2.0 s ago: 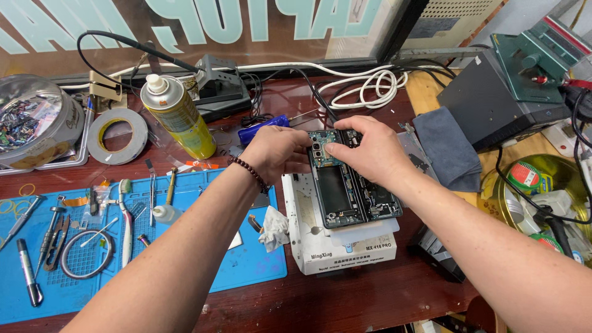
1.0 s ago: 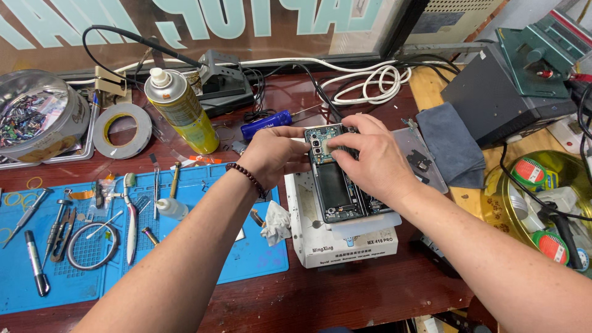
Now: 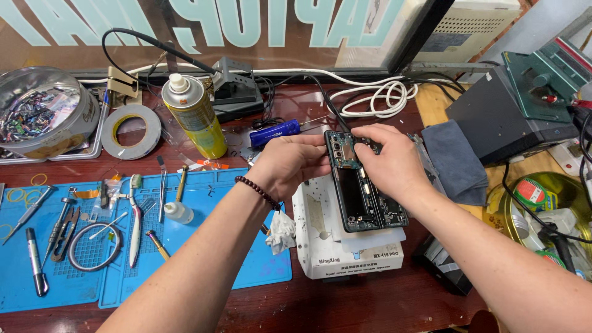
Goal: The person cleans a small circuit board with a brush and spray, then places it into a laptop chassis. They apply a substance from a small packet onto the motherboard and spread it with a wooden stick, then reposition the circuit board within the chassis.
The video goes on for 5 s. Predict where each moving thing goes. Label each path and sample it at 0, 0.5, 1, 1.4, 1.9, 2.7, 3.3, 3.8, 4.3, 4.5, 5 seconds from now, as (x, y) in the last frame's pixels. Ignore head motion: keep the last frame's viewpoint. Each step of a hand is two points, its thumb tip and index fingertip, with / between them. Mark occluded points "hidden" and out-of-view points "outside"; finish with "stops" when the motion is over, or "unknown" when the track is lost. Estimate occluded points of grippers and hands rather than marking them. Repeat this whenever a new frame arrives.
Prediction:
small circuit board with cameras: (343, 149) (355, 147) (355, 147) (354, 150) (353, 152) (337, 157) stops
left hand: (322, 149)/(333, 143) (333, 145)/(343, 134) (331, 142)/(344, 133) (327, 142)/(341, 135) (330, 140)/(340, 136) (318, 154)/(318, 154) (320, 162)/(318, 154) (322, 161)/(319, 153) stops
right hand: (358, 146)/(355, 131) (373, 141)/(363, 131) (355, 135)/(355, 131) (352, 139)/(354, 134) (350, 142)/(355, 135) (353, 172)/(347, 147) (344, 173)/(341, 153) (349, 166)/(339, 148) (345, 171)/(341, 154) (345, 165)/(339, 154) (348, 164)/(338, 148)

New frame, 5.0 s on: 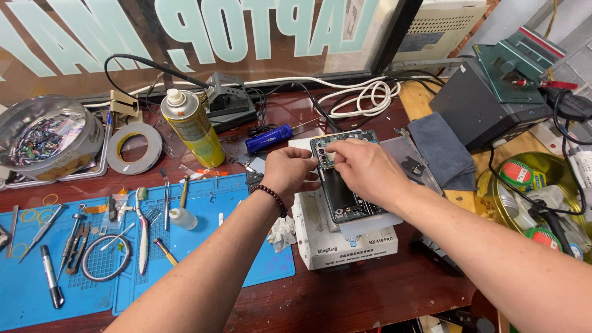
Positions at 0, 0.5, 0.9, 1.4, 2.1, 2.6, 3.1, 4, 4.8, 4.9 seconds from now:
right hand: (339, 161)/(329, 146) (337, 164)/(321, 143) (335, 165)/(308, 145) (336, 162)/(316, 138) (338, 160)/(327, 138) (351, 143)/(349, 125) (339, 143)/(331, 124) (341, 144)/(335, 127) (340, 145)/(331, 131) (339, 145)/(330, 131)

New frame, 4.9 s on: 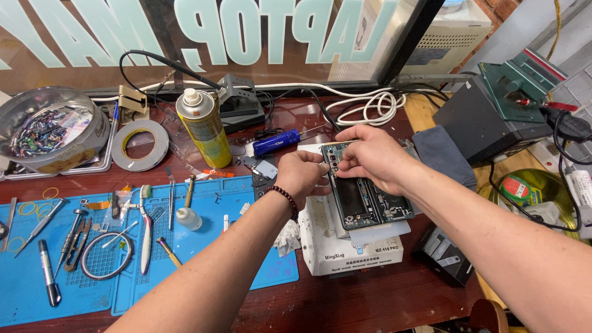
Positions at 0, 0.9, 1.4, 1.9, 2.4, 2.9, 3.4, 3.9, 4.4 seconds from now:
opened foldable phone chassis: (364, 183) (353, 184) (350, 185) (360, 188) (357, 189) stops
small circuit board with cameras: (338, 159) (325, 159) (321, 161) (335, 163) (335, 164) stops
left hand: (328, 168)/(324, 163) (323, 180)/(302, 146) (320, 181)/(299, 150) (360, 187)/(306, 135) (329, 181)/(314, 147) (328, 179)/(319, 165) (250, 192)/(251, 194) (191, 172)/(193, 168) (166, 190)/(148, 196)
right hand: (345, 153)/(336, 138) (353, 157)/(345, 150) (350, 181)/(341, 168) (367, 166)/(357, 159) (353, 177)/(350, 168) (345, 171)/(343, 156) (341, 167)/(338, 158) stops

